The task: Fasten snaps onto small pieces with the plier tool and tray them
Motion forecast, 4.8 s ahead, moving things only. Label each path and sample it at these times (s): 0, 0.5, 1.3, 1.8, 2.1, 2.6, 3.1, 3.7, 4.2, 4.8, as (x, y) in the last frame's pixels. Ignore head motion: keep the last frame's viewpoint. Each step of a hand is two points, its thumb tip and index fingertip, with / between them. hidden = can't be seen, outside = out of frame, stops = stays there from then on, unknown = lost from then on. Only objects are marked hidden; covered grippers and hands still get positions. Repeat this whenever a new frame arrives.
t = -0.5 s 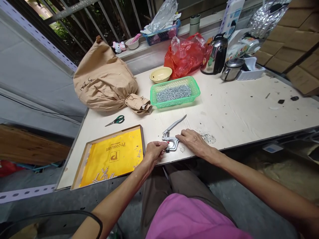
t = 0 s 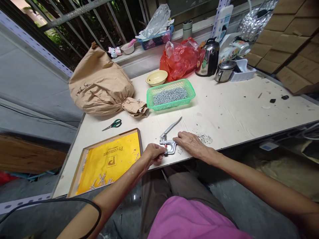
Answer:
metal snap pliers: (169, 142) (170, 142) (176, 140) (179, 139) (179, 137) (168, 144) (167, 142) (166, 148) (167, 144) (168, 144)
small snap piece: hidden hidden hidden hidden hidden hidden hidden hidden (155, 152) (164, 151)
left hand: (170, 148)/(165, 153) (169, 150)/(165, 155) (176, 148)/(176, 136) (179, 141)/(177, 139) (178, 141)/(177, 136) (189, 156)/(187, 145) (120, 176)/(124, 173) (103, 177)/(104, 177) (155, 152)/(153, 154) (168, 150)/(163, 156)
right hand: (179, 144)/(176, 142) (180, 145)/(172, 127) (182, 146)/(177, 134) (182, 139)/(182, 137) (182, 140)/(182, 135) (175, 130)/(175, 130) (156, 152)/(154, 155) (168, 131)/(168, 127) (179, 144)/(179, 146) (181, 144)/(178, 146)

